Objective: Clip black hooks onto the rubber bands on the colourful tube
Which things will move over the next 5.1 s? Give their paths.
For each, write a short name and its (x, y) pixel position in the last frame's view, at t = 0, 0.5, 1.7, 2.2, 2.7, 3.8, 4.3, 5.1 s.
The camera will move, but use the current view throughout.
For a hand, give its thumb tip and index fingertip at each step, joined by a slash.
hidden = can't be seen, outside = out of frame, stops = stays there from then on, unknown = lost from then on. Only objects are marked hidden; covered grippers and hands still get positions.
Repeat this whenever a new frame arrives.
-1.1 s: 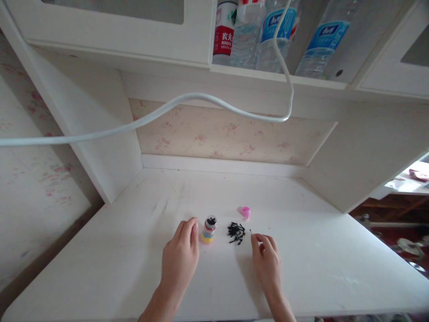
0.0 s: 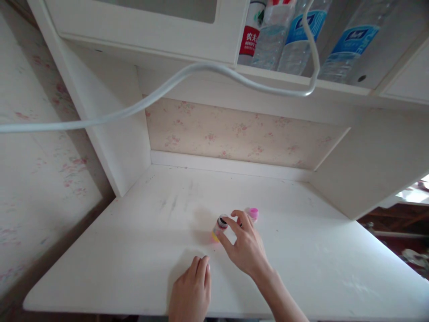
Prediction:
small black band: hidden hidden hidden (254, 238) (255, 237) (258, 237) (248, 238) (221, 219)
small black band: hidden hidden hidden hidden hidden hidden (215, 268) (215, 260)
left hand: (203, 267)/(208, 261) (205, 267)/(208, 261) (239, 248)/(240, 249) (222, 220)/(223, 220) (216, 225)/(217, 223) (242, 246)/(243, 247) (210, 262)/(211, 264) (213, 261)/(213, 261)
right hand: (221, 231)/(221, 220) (228, 230)/(227, 219) (257, 241)/(253, 234) (261, 242)/(255, 242) (263, 240)/(258, 241) (265, 237)/(259, 239) (252, 239)/(246, 240) (229, 218)/(225, 221)

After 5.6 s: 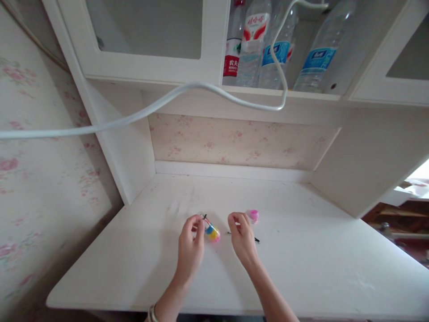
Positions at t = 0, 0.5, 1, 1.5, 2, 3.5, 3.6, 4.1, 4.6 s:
colourful tube: (211, 231) (191, 230) (204, 225) (219, 235) stops
small black band: (204, 216) (169, 205) (174, 216) hidden hidden hidden hidden hidden hidden
left hand: (202, 220)/(201, 217) (170, 208)/(169, 208) (170, 219)/(176, 217) (171, 218)/(172, 222) (218, 222)/(220, 227) (187, 229)/(188, 231) (187, 226)/(189, 232) (217, 226)/(219, 228) (225, 248)/(214, 224)
right hand: (230, 219)/(227, 217) (190, 237)/(190, 211) (200, 229)/(203, 214) (214, 241)/(219, 222) (214, 243)/(217, 225) (215, 245)/(225, 224) (215, 246)/(225, 225) (215, 247)/(225, 225) (236, 243)/(239, 226)

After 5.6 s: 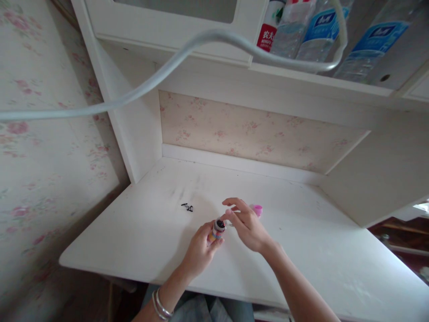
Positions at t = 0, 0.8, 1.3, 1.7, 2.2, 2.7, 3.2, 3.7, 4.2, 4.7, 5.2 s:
colourful tube: (217, 231) (215, 236) (215, 236) (218, 232) (217, 234) (218, 234) (218, 233) (220, 234) (220, 235) (221, 226) (221, 221)
small black band: hidden hidden (212, 210) (225, 217) hidden hidden hidden hidden hidden hidden hidden
left hand: (223, 239)/(222, 225) (217, 243)/(219, 229) (219, 241)/(219, 230) (223, 241)/(222, 227) (222, 242)/(221, 224) (198, 226)/(205, 220) (207, 211)/(208, 215) (223, 220)/(224, 223) (207, 232)/(225, 228) (200, 228)/(206, 223) (193, 211)/(193, 213)
right hand: (229, 212)/(221, 223) (193, 209)/(190, 212) (214, 206)/(211, 204) (231, 216)/(227, 214) (228, 234)/(225, 220) (217, 252)/(230, 223) (215, 247)/(219, 227) (216, 246)/(218, 228) (218, 246)/(220, 228) (217, 236)/(222, 222) (216, 232)/(221, 221)

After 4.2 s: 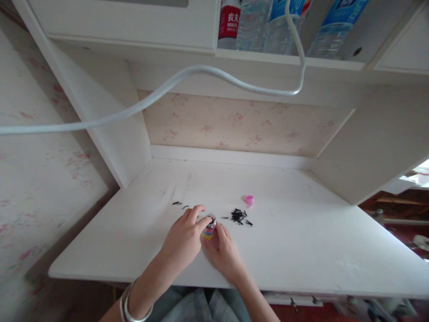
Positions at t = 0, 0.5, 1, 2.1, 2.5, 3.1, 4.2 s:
colourful tube: (210, 228) (211, 219) stops
left hand: (194, 227)/(212, 221) (188, 224)/(194, 218) (184, 209)/(184, 210) (202, 213)/(213, 205) (205, 209)/(215, 205) (207, 206)/(213, 206) (201, 210)/(207, 206)
right hand: (208, 239)/(209, 222) (208, 230)/(212, 216) stops

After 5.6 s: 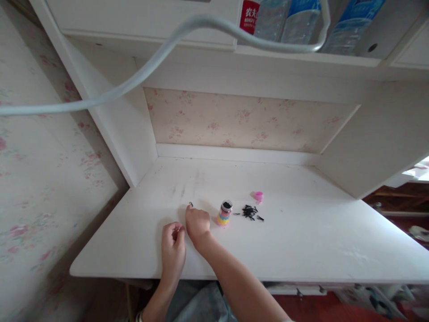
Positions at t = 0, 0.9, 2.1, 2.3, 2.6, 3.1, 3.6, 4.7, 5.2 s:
small black band: (190, 204) (192, 204) (201, 201) (219, 199) hidden hidden hidden hidden hidden
small black band: (237, 214) (237, 214) (237, 214) (237, 214) (237, 214) (237, 214) (237, 214) (237, 215) (237, 200)
left hand: (181, 227)/(181, 226) (189, 213)/(191, 208) (200, 205)/(202, 202) (217, 201)/(217, 200) (229, 200)/(229, 202) (227, 198)/(227, 199) (213, 214)/(228, 203) (217, 210)/(229, 209) (216, 207)/(229, 202)
right hand: (191, 216)/(190, 213) (215, 222)/(211, 226) (245, 206)/(241, 208) (247, 220)/(244, 222) (251, 227)/(247, 228) (253, 228)/(246, 230) (245, 228)/(240, 227) (241, 217)/(237, 217) (242, 201)/(236, 203)

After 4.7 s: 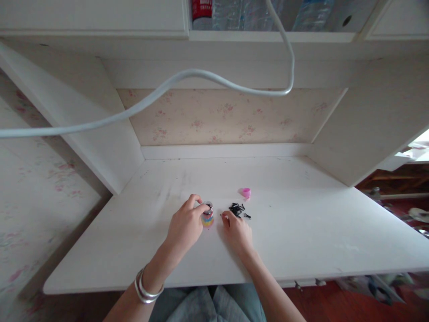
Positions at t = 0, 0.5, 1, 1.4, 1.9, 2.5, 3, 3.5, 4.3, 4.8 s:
small black band: (222, 215) (214, 201) hidden hidden hidden hidden hidden hidden hidden hidden
small black band: hidden hidden hidden hidden hidden hidden hidden hidden (236, 222) (230, 230)
small black band: (247, 216) hidden hidden hidden hidden hidden hidden (248, 217) (250, 221) (238, 207)
left hand: (195, 213)/(209, 210) (192, 210)/(207, 204) (185, 228)/(195, 218) (200, 224)/(197, 209) (205, 220)/(207, 204) (211, 218)/(209, 208) (227, 242)/(229, 242) (238, 217)/(237, 218) (233, 222)/(234, 224) (226, 230)/(229, 235)
right hand: (225, 217)/(222, 217) (217, 202)/(214, 204) (209, 203)/(206, 206) (207, 213)/(202, 201) (207, 216)/(205, 210) (231, 209)/(228, 205) (248, 218)/(243, 218) (254, 222)/(250, 220) (256, 217)/(251, 221) (238, 210)/(235, 213)

